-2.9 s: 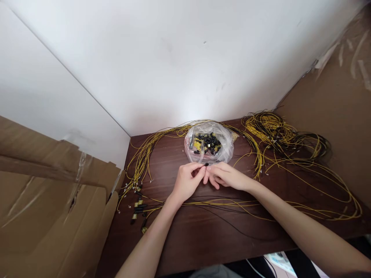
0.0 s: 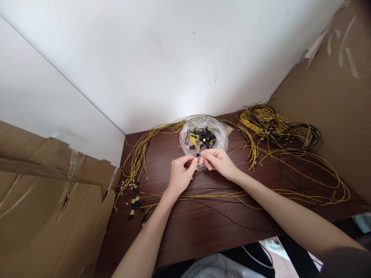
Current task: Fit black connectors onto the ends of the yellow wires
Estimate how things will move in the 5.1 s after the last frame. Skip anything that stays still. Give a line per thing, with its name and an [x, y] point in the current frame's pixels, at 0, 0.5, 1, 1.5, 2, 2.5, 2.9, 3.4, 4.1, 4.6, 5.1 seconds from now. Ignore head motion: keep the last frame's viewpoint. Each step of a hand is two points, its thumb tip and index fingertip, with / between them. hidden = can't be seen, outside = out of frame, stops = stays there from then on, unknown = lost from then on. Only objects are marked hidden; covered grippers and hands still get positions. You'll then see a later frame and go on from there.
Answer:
right hand: [201, 152]/[200, 165] [200, 153]/[200, 166] [200, 154]/[200, 167] [200, 154]/[200, 166] [201, 154]/[201, 166] [200, 155]/[201, 168] [201, 154]/[201, 166] [200, 155]/[202, 167] [199, 154]/[205, 157] [199, 154]/[206, 158] [198, 157]/[201, 156]

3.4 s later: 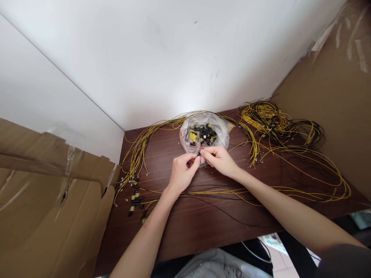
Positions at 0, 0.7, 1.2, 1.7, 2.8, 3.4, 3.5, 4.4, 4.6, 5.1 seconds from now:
right hand: [200, 152]/[202, 163] [199, 151]/[205, 154] [199, 151]/[206, 155] [198, 154]/[202, 153] [203, 152]/[204, 155] stops

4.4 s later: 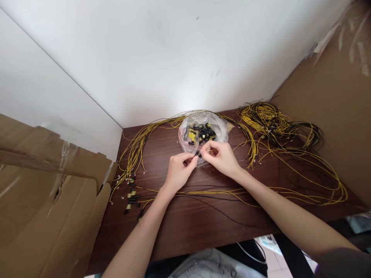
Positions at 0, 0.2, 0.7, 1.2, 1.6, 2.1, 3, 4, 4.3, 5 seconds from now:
left hand: [198, 158]/[198, 164] [198, 159]/[199, 165] [198, 159]/[198, 168] [197, 158]/[198, 165] [197, 157]/[197, 165] [199, 159]/[197, 162] [196, 156]/[194, 153] stops

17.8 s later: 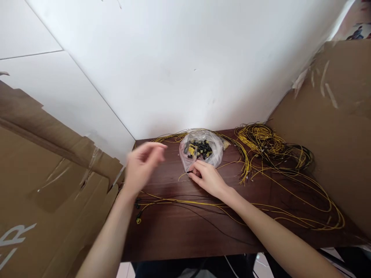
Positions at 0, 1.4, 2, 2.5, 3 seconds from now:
left hand: [172, 156]/[174, 152] [188, 169]/[190, 165] [190, 170]/[193, 167] [188, 167]/[192, 174] [186, 163]/[191, 171]
right hand: [191, 174]/[191, 173] [193, 168]/[194, 171] [194, 168]/[194, 172] [192, 169]/[191, 164] [194, 168]/[192, 166]

